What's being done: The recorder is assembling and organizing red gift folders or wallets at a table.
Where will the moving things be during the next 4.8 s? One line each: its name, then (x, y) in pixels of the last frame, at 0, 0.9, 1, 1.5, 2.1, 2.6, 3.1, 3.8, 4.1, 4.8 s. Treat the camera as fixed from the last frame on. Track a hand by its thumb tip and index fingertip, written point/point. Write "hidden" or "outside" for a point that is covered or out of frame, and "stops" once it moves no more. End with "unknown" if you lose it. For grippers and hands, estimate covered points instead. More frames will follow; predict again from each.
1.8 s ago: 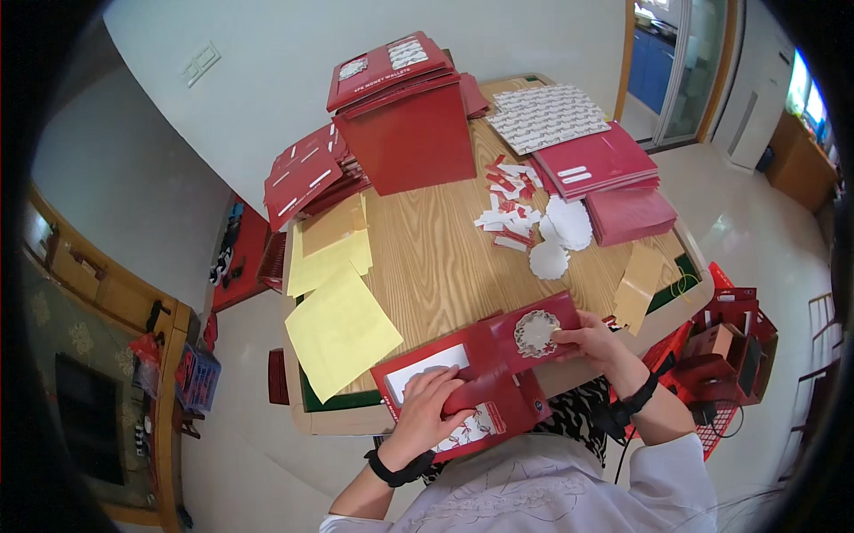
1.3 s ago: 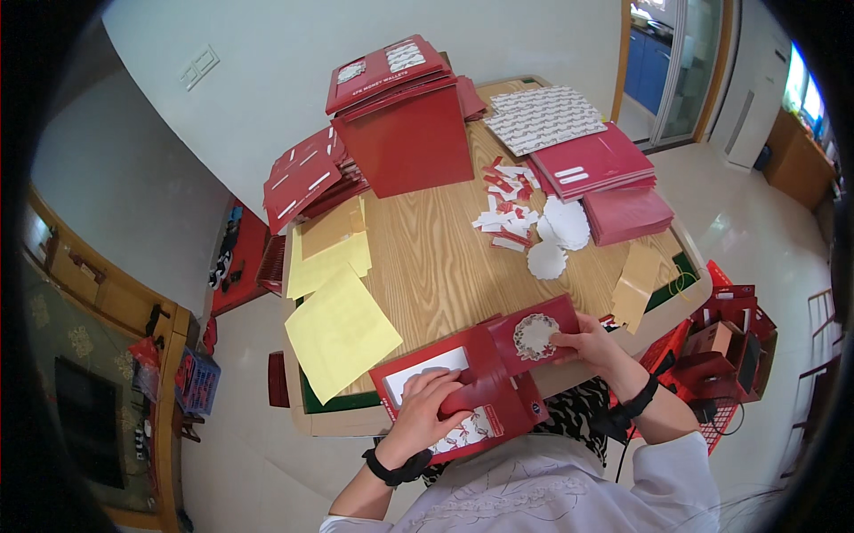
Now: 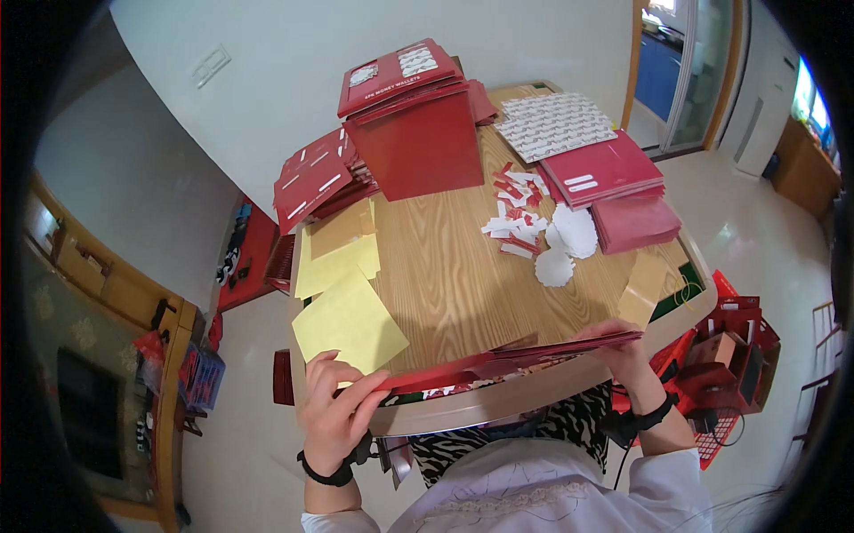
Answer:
red gift folder box with windows: (447, 373) (424, 366) (423, 365) (426, 364) (425, 360) (432, 346) (464, 365) (462, 372) (471, 369) (469, 378)
red money wallet with white wreath: (563, 348) (545, 353) (544, 352) (547, 355) (534, 356) (534, 322) (501, 345) (491, 368) (494, 363) (489, 377)
left hand: (384, 394)/(375, 377) (446, 389)/(440, 378) (446, 389)/(441, 378) (445, 389)/(441, 375) (438, 390)/(428, 379) (361, 358)/(359, 337) (386, 370)/(387, 343) (357, 381)/(382, 356) (367, 387)/(392, 359) (385, 403)/(395, 373)
right hand: (583, 347)/(583, 334) (566, 352)/(566, 338) (565, 352)/(566, 339) (566, 352)/(567, 341) (552, 355)/(545, 338) (549, 328)/(543, 304) (537, 338)/(521, 318) (539, 351)/(523, 330) (534, 348)/(519, 332) (532, 356)/(520, 345)

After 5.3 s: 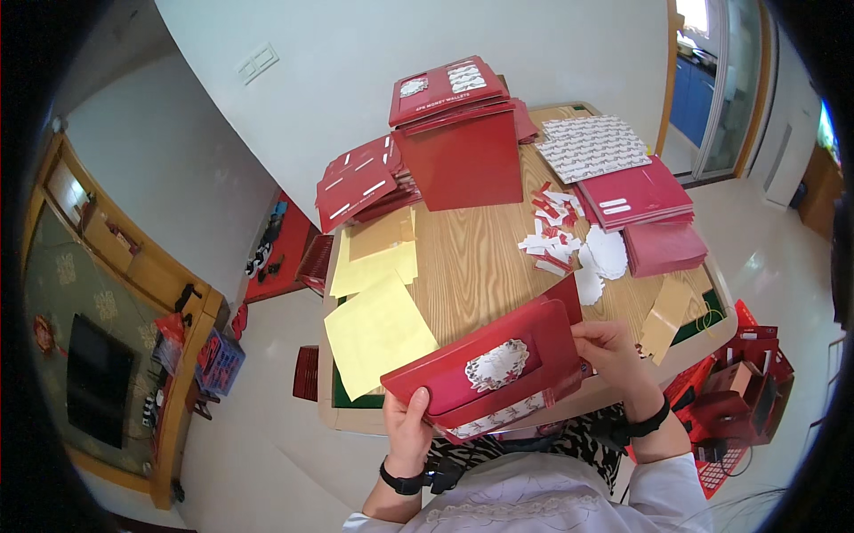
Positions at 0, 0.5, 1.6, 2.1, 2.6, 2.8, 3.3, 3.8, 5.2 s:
red gift folder box with windows: (488, 369) (456, 331) (481, 354) (488, 365) (483, 358) (497, 341) (503, 344) (522, 336) (505, 332)
red money wallet with white wreath: (496, 365) (412, 332) (448, 381) (450, 381) (451, 381) hidden hidden hidden hidden
left hand: (417, 388)/(411, 366) (371, 373)/(377, 351) (438, 378)/(435, 356) (461, 401)/(424, 346) (432, 390)/(364, 359) (424, 386)/(364, 351) (474, 376)/(427, 332) (491, 376)/(445, 338) (488, 367)/(478, 355)
right hand: (570, 341)/(557, 336) (553, 366)/(553, 332) (530, 359)/(527, 334) (542, 365)/(545, 313) (547, 361)/(547, 326) (553, 349)/(557, 313) (558, 354)/(562, 318) (564, 363)/(576, 314) (571, 367)/(554, 343)

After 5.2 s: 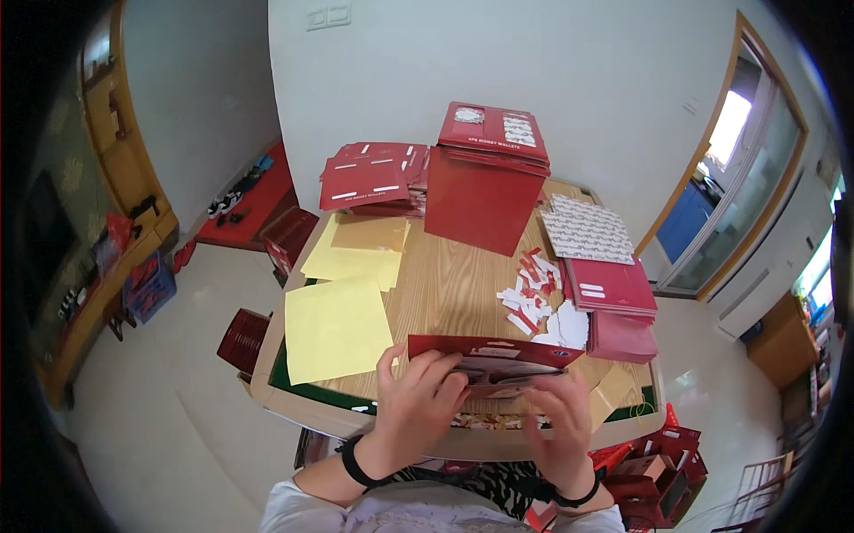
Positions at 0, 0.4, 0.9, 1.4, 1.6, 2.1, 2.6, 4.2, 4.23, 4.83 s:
red gift folder box with windows: (491, 366) (488, 377) (486, 384) (485, 401) (480, 408) (469, 420) (471, 425) (431, 385) (427, 384) (419, 385)
left hand: (462, 393)/(460, 380) (455, 407)/(455, 398) (451, 419)/(453, 407) (443, 434)/(451, 420) (444, 445)/(459, 425) (452, 454)/(460, 433) (453, 452)/(458, 437) (400, 406)/(395, 378) (393, 406)/(388, 375) (386, 409)/(382, 382)
right hand: (536, 412)/(535, 387) (519, 412)/(512, 390) (518, 419)/(508, 398) (514, 439)/(503, 411) (507, 448)/(495, 424) (490, 458)/(481, 428) (487, 453)/(479, 425) (589, 393)/(597, 373) (608, 389)/(617, 374) (658, 486)/(688, 489)

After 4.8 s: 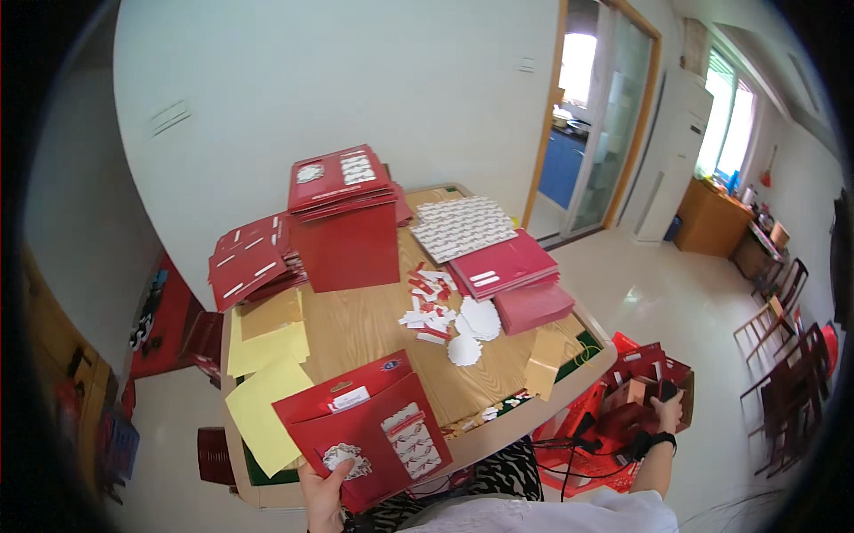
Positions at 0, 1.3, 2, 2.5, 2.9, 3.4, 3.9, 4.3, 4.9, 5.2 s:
red gift folder box with windows: (367, 430) (376, 432) (367, 431) (375, 429) (398, 431) (474, 344) (433, 382) (432, 397) (412, 422) (417, 423)
red money wallet with white wreath: (346, 461) (355, 461) (342, 464) (355, 459) (376, 461) (451, 345) (401, 412) (396, 424) (388, 446) (394, 447)
left hand: (352, 462)/(336, 442) (360, 461)/(349, 444) (347, 464)/(326, 442) (357, 460)/(342, 440) (379, 463)/(371, 447) (322, 444)/(295, 426) (372, 441)/(348, 404) (390, 429)/(379, 402) (383, 437)/(374, 417) (389, 440)/(380, 418)
right hand: (651, 401)/(682, 388) (657, 402)/(680, 388) outside outside (476, 422)/(475, 365) (518, 366)/(518, 345) (468, 388)/(464, 362) (465, 399)/(455, 379) (448, 410)/(440, 397) (447, 410)/(440, 396)

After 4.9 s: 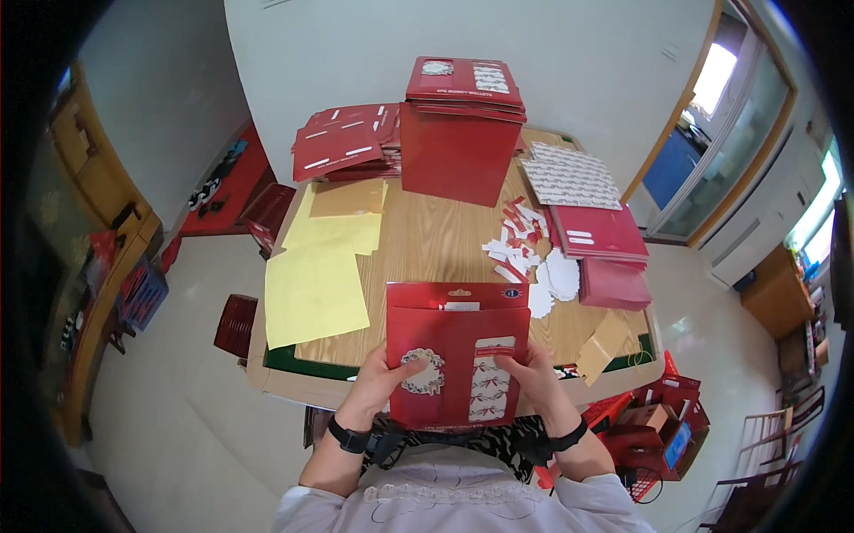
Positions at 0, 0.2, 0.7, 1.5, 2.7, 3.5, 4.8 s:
red gift folder box with windows: (456, 356) (461, 358) (462, 408) (458, 419) (452, 426) stops
red money wallet with white wreath: (422, 372) (427, 375) (428, 423) (423, 431) (424, 433) (424, 431) (424, 440)
left hand: (422, 360)/(421, 337) (428, 366)/(427, 340) (405, 393)/(412, 380) (403, 403)/(389, 373) (404, 404)/(393, 389) (419, 401)/(424, 376) (438, 410)/(441, 388)
right hand: (497, 357)/(494, 340) (497, 356)/(494, 339) (505, 393)/(507, 370) (513, 395)/(522, 374) (505, 402)/(512, 386) (493, 400)/(486, 374) (486, 409)/(483, 390)

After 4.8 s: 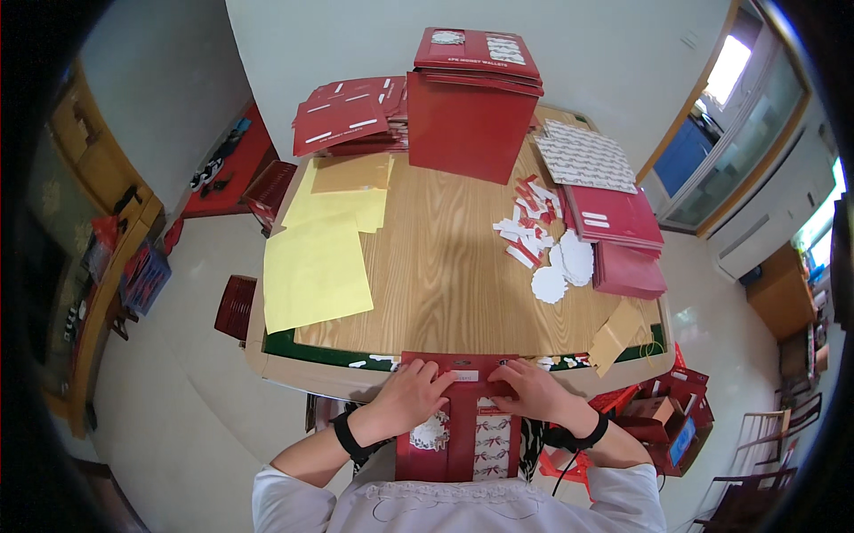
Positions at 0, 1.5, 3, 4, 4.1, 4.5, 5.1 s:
left hand: (443, 399)/(447, 375) (426, 394)/(429, 367) (432, 399)/(433, 379) (425, 391)/(417, 366) (422, 385)/(412, 364) (425, 387)/(415, 370) (428, 394)/(421, 376)
right hand: (493, 398)/(491, 379) (506, 397)/(501, 379) (479, 398)/(475, 382) (479, 398)/(475, 381) (479, 398)/(475, 381) (480, 397)/(476, 379) (466, 396)/(464, 377)

